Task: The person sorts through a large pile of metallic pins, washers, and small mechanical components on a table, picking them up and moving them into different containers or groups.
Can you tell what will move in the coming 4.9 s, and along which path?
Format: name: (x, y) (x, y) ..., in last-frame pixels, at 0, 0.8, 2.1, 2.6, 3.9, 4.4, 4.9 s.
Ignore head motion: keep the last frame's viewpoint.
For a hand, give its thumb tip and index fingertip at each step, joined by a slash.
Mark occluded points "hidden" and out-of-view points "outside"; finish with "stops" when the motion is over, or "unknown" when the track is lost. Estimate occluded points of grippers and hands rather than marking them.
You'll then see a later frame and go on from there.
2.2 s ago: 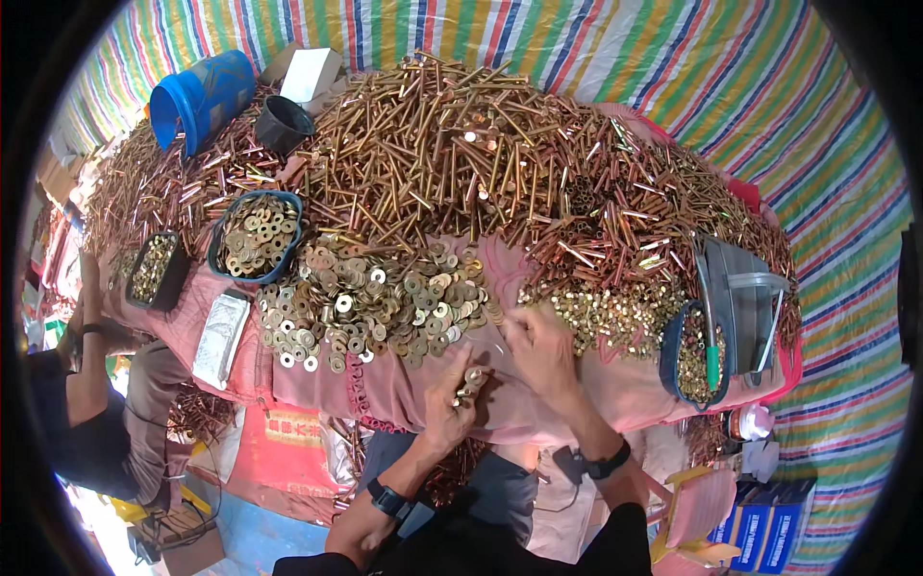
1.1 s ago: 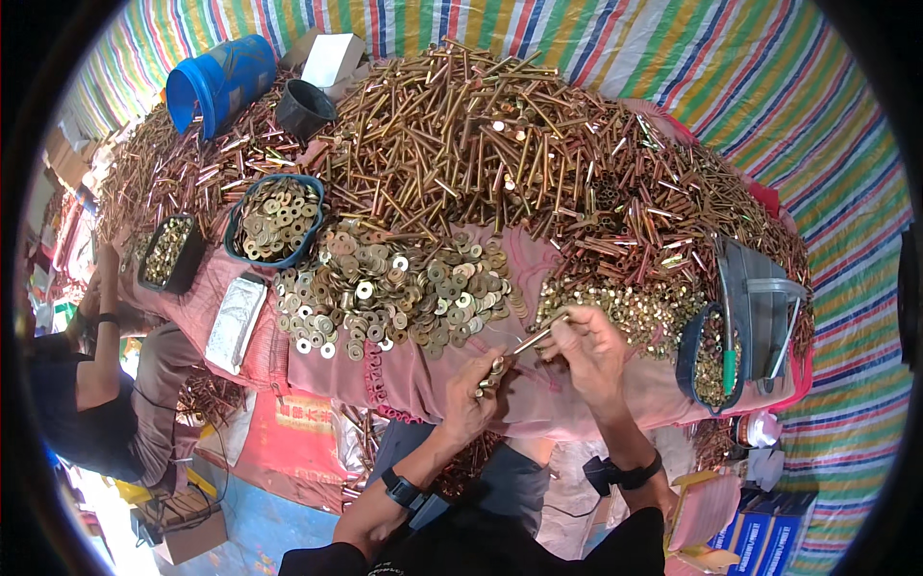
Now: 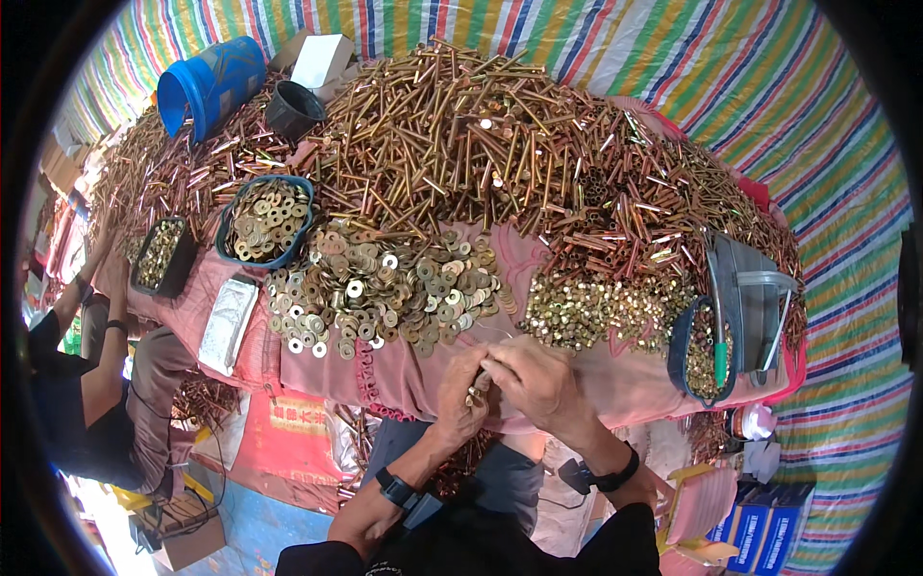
bunch of brass anchor bolts: (476, 390) (472, 378) (472, 384) (471, 385) (450, 384) (475, 380) (485, 367)
left hand: (490, 371)/(487, 348) (481, 368)/(480, 339) (480, 376)/(487, 352) (476, 380)/(485, 354) (471, 365)/(461, 336) (486, 365)/(473, 322) (490, 363)/(483, 315)
right hand: (490, 367)/(496, 353) (508, 336)/(511, 327) (487, 365)/(493, 353) (482, 371)/(488, 355) (499, 366)/(498, 368) (486, 284)/(494, 275) (500, 348)/(499, 349)

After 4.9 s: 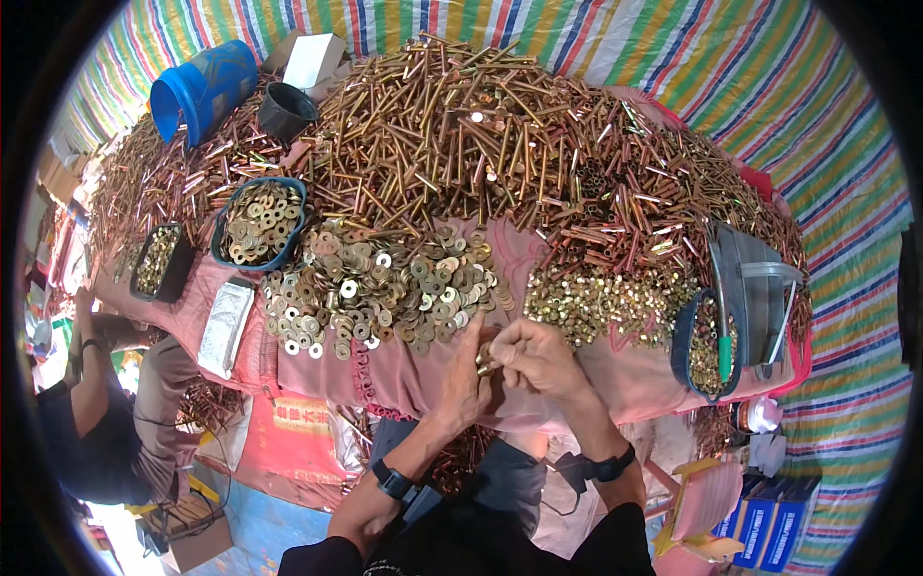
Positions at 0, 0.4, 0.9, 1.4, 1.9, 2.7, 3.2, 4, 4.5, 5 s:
copper-colored metal sleeve: hidden hidden hidden (539, 278) (497, 338) hidden hidden hidden hidden hidden
left hand: (488, 361)/(480, 312) (472, 376)/(478, 336) (472, 381)/(470, 329) (484, 375)/(486, 340) (480, 372)/(486, 339) stops
right hand: (496, 346)/(496, 347) (486, 352)/(491, 348) (542, 242)/(547, 231) (549, 270)/(550, 266) (508, 331)/(517, 309) (530, 310)/(533, 303) (528, 274)/(543, 275) (534, 266)/(544, 267) (540, 266)/(544, 270) (534, 271)/(540, 274)

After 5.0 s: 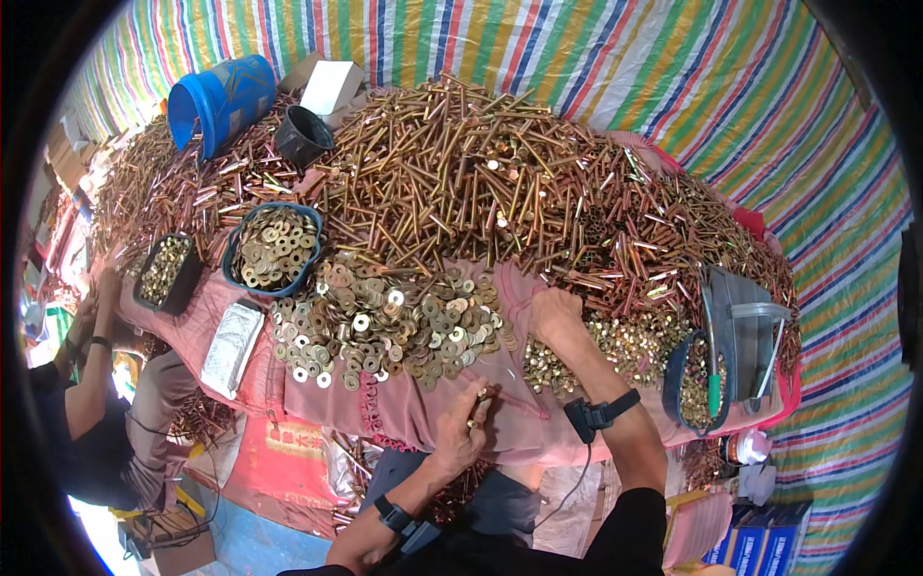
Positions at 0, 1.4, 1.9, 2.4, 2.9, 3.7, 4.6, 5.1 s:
left hand: (477, 405)/(484, 378) (470, 416)/(478, 377) (471, 417)/(482, 377) (472, 417)/(482, 378) (470, 423)/(486, 384) (475, 410)/(483, 386) stops
right hand: (535, 313)/(541, 316) (489, 393)/(482, 384) (489, 394)/(486, 375) (495, 391)/(491, 378) (490, 400)/(485, 391) (483, 400)/(492, 391) stops

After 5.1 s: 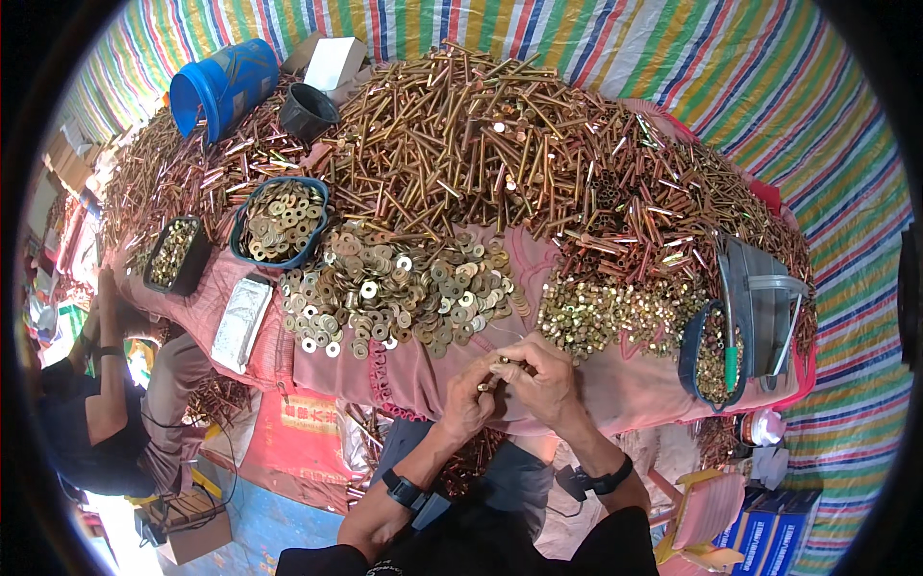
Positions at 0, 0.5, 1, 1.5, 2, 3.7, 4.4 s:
left hand: (484, 384)/(501, 354) (482, 385)/(500, 352) (486, 385)/(501, 354) (491, 365)/(495, 348) (489, 369)/(489, 342) (481, 375)/(471, 333) (500, 382)/(494, 352)
right hand: (497, 369)/(503, 353) (496, 369)/(507, 350) (489, 374)/(505, 363) (531, 350)/(530, 350) (482, 286)/(491, 286) (548, 308)/(553, 302) (588, 260)/(588, 250)

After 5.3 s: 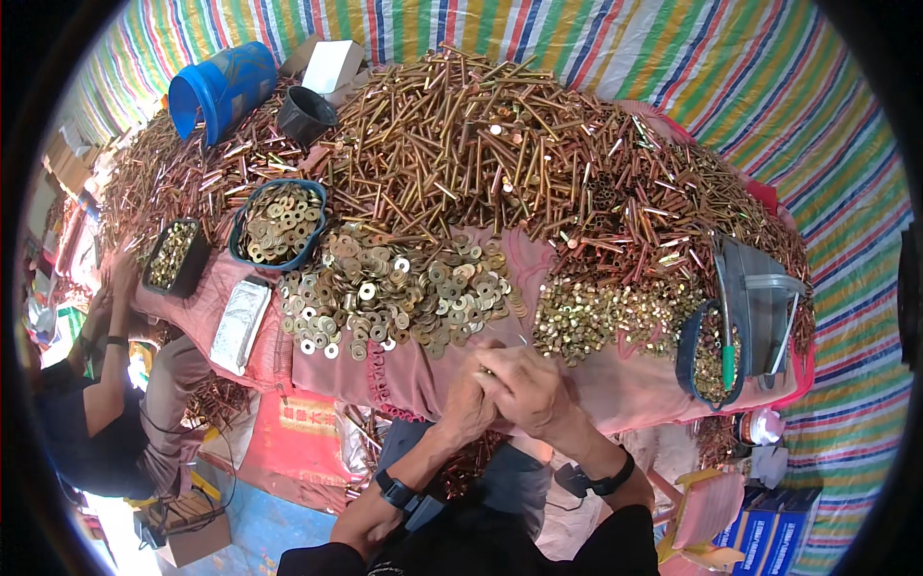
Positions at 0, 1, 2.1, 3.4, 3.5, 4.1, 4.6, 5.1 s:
bunch of brass anchor bolts: (485, 374) (468, 375) (488, 378) (483, 383) (484, 380) (486, 380) (498, 391) hidden
left hand: (504, 378)/(501, 348) (482, 375)/(480, 358) (491, 383)/(492, 359) (487, 386)/(490, 371) (486, 387)/(490, 371) (485, 384)/(488, 370) (501, 398)/(498, 388) (515, 429)/(507, 417)
right hand: (483, 378)/(486, 354) (538, 351)/(542, 341) (494, 377)/(493, 368) (490, 380)/(490, 369) (485, 381)/(489, 367) (478, 384)/(493, 373) (514, 352)/(525, 340) (560, 246)/(554, 233)

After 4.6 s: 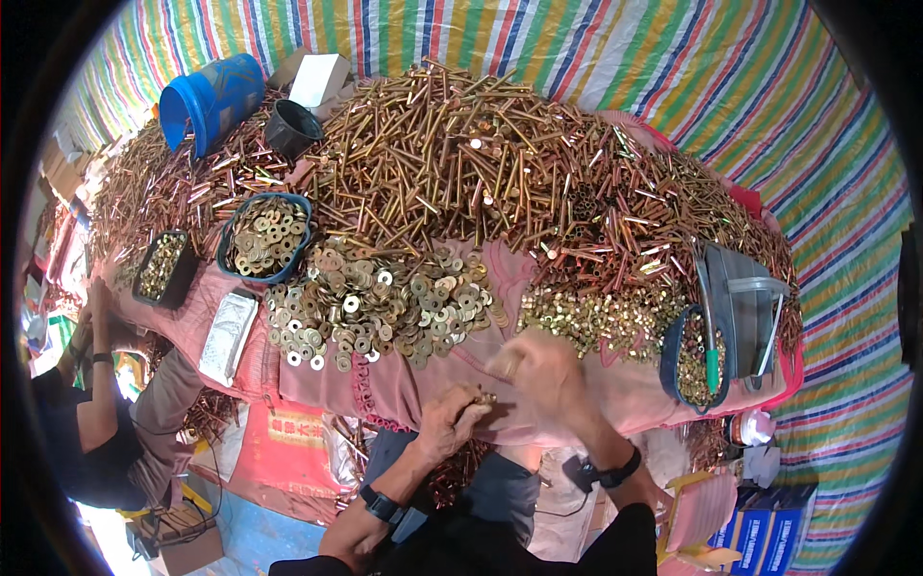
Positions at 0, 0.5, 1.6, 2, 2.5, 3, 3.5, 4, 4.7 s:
handful of long brass bolts: hidden hidden (497, 263) (518, 279) (486, 361) (471, 371) (429, 358) (438, 381) (448, 384)
left hand: (485, 407)/(482, 397) (499, 437)/(492, 426) (495, 422)/(489, 418) (476, 398)/(480, 396) (482, 365)/(490, 352) (477, 374)/(492, 364) (446, 358)/(452, 345) (465, 380)/(469, 375) (466, 380)/(474, 374)
right hand: (496, 362)/(506, 350) (541, 257)/(536, 244) (500, 282)/(490, 270) (523, 269)/(522, 267) (483, 348)/(483, 347) (479, 341)/(469, 334) (460, 371)/(461, 359) (523, 264)/(533, 269) (499, 267)/(520, 286)

